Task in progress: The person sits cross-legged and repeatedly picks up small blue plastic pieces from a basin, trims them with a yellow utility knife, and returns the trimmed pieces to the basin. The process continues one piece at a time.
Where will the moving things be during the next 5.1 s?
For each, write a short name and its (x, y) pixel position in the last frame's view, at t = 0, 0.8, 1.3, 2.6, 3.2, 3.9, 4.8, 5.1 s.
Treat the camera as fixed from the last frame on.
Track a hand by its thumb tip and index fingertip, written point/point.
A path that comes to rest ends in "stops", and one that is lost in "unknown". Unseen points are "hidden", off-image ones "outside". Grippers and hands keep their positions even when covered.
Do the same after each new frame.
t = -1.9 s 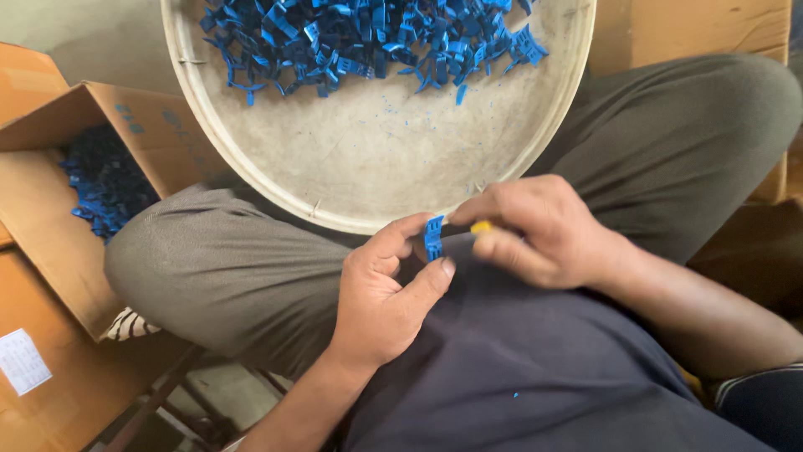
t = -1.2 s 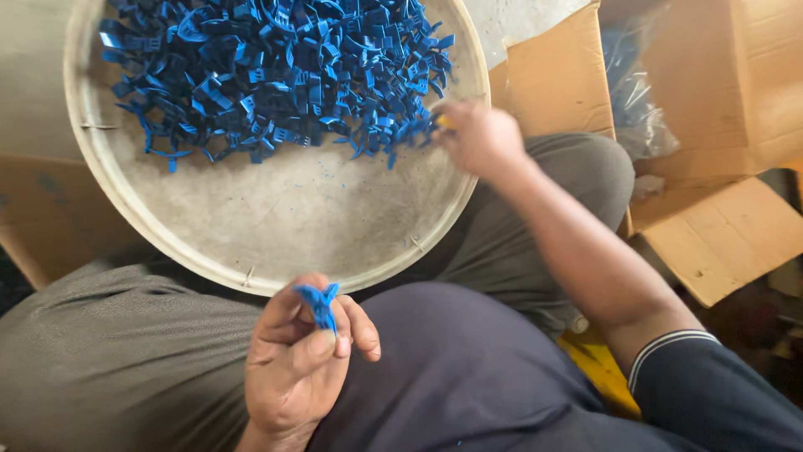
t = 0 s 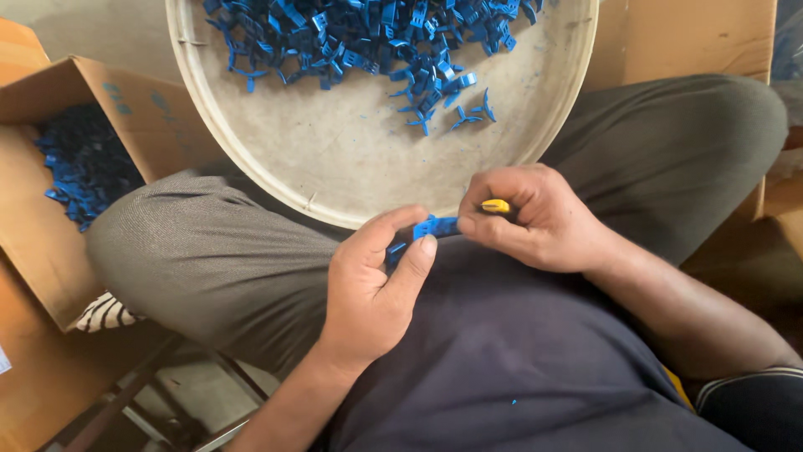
yellow utility knife: (496, 206) (465, 219) (444, 225) (521, 127) (497, 176) (496, 154) (441, 196) (439, 197)
small blue plastic piece: (435, 227) (424, 218) (430, 223) (382, 204) hidden hidden hidden hidden
small blue plastic piece: (484, 108) (484, 108) (484, 108) (467, 141) (434, 195) (426, 191) (420, 193) (419, 193)
left hand: (430, 238)/(425, 211) (436, 245)/(434, 205) (434, 241)/(433, 208) (421, 217)/(407, 165) (439, 212)/(443, 182) (437, 223)/(439, 183) (425, 220)/(426, 179) (425, 221)/(426, 182)
right hand: (466, 224)/(472, 226) (446, 249)/(441, 225) (450, 239)/(437, 211) (486, 156)/(485, 143) (458, 196)/(450, 188) (464, 167)/(458, 146) (445, 207)/(435, 186) (443, 208)/(435, 187)

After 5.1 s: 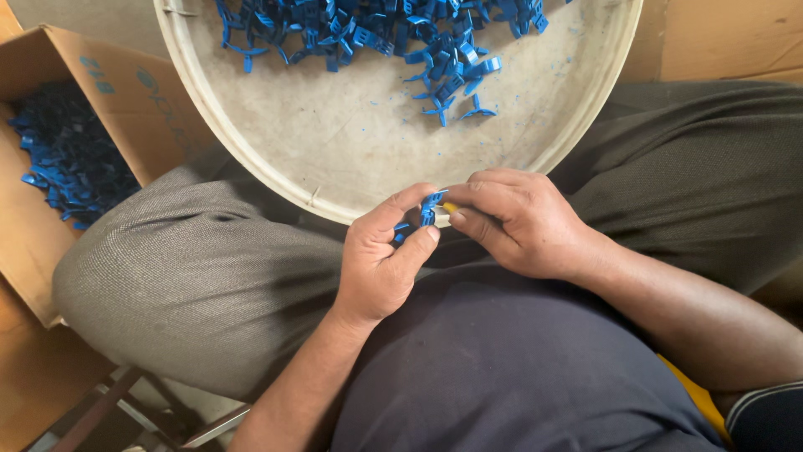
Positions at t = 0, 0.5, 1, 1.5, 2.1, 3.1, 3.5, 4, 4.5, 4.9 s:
yellow utility knife: (449, 208) (525, 134) (449, 121) (498, 252) (508, 187) (460, 201) (449, 204) (460, 189) (500, 107) (500, 162)
small blue plastic piece: (430, 207) (364, 218) hidden hidden hidden hidden hidden hidden hidden hidden
small blue plastic piece: hidden hidden hidden (444, 194) (435, 201) (434, 194) (434, 198) (409, 191) (385, 207) hidden
small blue plastic piece: (477, 108) (477, 108) (477, 108) (477, 108) (477, 108) (477, 108) (477, 108) (477, 108) (463, 141) (453, 164)
handful of blue plastic pieces: (399, 232) (363, 221) (358, 218) (408, 226) (392, 234) (394, 234) (395, 236) (374, 228) (365, 221) (411, 222)
left hand: (433, 233)/(436, 191) (400, 228)/(380, 198) (395, 198)/(403, 204) (455, 228)/(451, 179) (441, 215)/(438, 186) (437, 221)/(430, 182) (437, 221)/(431, 186) (420, 216)/(408, 183) (407, 214)/(385, 175) (460, 230)/(438, 174)
right hand: (453, 220)/(446, 197) (489, 151)/(482, 137) (445, 124)/(444, 113) (468, 218)/(464, 213) (464, 215)/(464, 186) (464, 207)/(447, 189) (456, 214)/(447, 192) (466, 190)/(453, 169) (502, 122)/(498, 104) (470, 169)/(466, 153)

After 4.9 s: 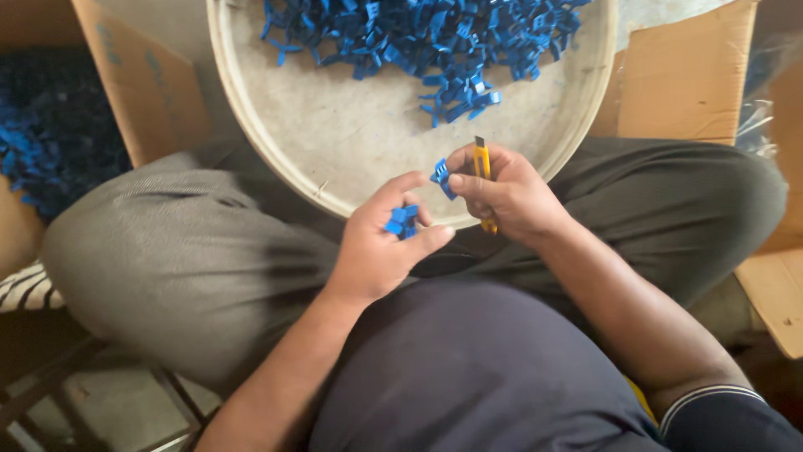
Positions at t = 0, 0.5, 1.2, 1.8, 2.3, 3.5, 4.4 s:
yellow utility knife: (483, 180) (487, 188) (476, 178) (453, 200) (452, 204) (460, 128) (532, 163)
small blue plastic piece: (442, 177) (451, 188) (440, 190) (442, 193) (444, 196) hidden hidden
handful of blue plastic pieces: (401, 222) (409, 215) (403, 220) (400, 222) (406, 224) (385, 161) (435, 149)
left hand: (446, 234)/(430, 181) (449, 215)/(436, 181) (442, 215)/(437, 180) (438, 217)/(439, 184) (439, 223)/(439, 189) (423, 153)/(420, 155) (483, 151)/(478, 117)
right hand: (457, 182)/(454, 169) (463, 184)/(451, 186) (457, 190)/(451, 181) (459, 208)/(447, 192) (456, 213)/(448, 197) (457, 146)/(455, 133) (485, 146)/(499, 129)

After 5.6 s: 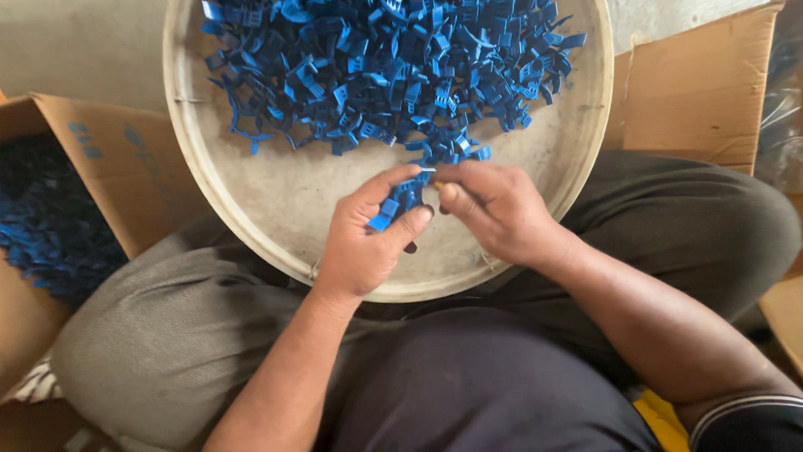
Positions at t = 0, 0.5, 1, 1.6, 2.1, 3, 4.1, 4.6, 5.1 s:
yellow utility knife: (438, 186) (481, 166) (501, 166) (484, 165) (482, 156) (459, 192) (435, 202) stops
small blue plastic piece: (418, 182) (392, 184) hidden hidden hidden hidden hidden hidden hidden
handful of blue plastic pieces: (390, 208) (363, 195) (82, 258) hidden hidden hidden hidden hidden hidden
small blue plastic piece: hidden (458, 177) (474, 184) (448, 194) (429, 187) (423, 200) (417, 188) (422, 196) (423, 197)
left hand: (427, 215)/(423, 173) (412, 194)/(397, 182) (119, 228)/(92, 200) (347, 211)/(303, 127) (438, 215)/(440, 175) (413, 214)/(429, 182) (416, 210)/(421, 180) (417, 215)/(427, 186) (419, 217)/(426, 191)
right hand: (445, 192)/(437, 179) (469, 180)/(483, 163) (475, 179)/(499, 171) (460, 186)/(469, 173) (460, 172)/(454, 160) (442, 202)/(448, 195) (441, 209)/(428, 193) (441, 212)/(431, 195) (442, 213)/(434, 194)

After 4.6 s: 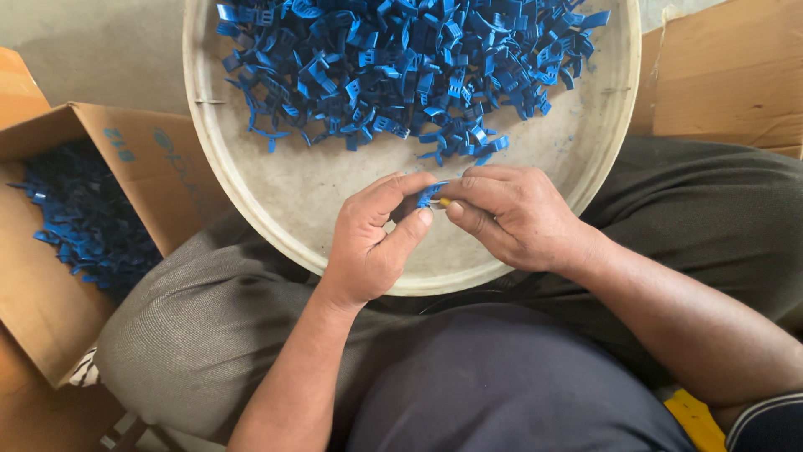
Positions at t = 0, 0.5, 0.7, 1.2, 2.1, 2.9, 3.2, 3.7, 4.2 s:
yellow utility knife: (444, 202) (444, 204) (444, 202) (444, 198) (442, 195) (538, 102) (481, 144) (472, 148) (487, 198)
small blue plastic piece: (429, 196) (430, 198) (431, 199) (429, 194) (424, 188) (384, 170) (354, 158) (374, 200) (412, 227)
small blue plastic piece: hidden hidden hidden hidden hidden hidden hidden (445, 150) (447, 202)
left hand: (425, 216)/(434, 185) (426, 219)/(434, 190) (426, 220)/(434, 189) (432, 218)/(433, 184) (427, 211)/(428, 175) (389, 183)/(388, 165) (357, 172)/(345, 143) (416, 192)/(405, 166) (464, 233)/(448, 176)
right hand: (451, 212)/(440, 194) (451, 214)/(443, 193) (451, 211)/(441, 191) (449, 207)/(443, 189) (448, 204)/(439, 183) (504, 110)/(512, 83) (472, 158)/(480, 136) (472, 166)/(475, 145) (463, 196)/(462, 188)

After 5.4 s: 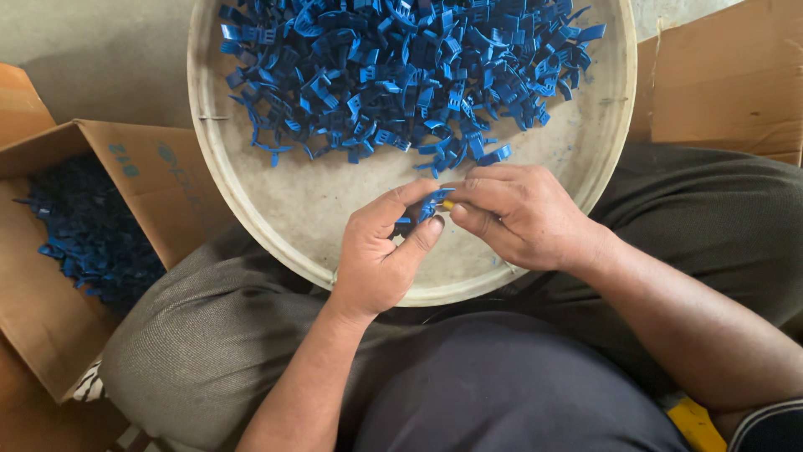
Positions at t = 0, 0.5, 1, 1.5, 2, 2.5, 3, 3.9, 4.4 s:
right hand: (455, 217)/(447, 197) (450, 206)/(439, 190) (451, 213)/(440, 197) (451, 216)/(443, 198) (448, 215)/(442, 199) (448, 205)/(428, 196) (449, 205)/(436, 191) stops

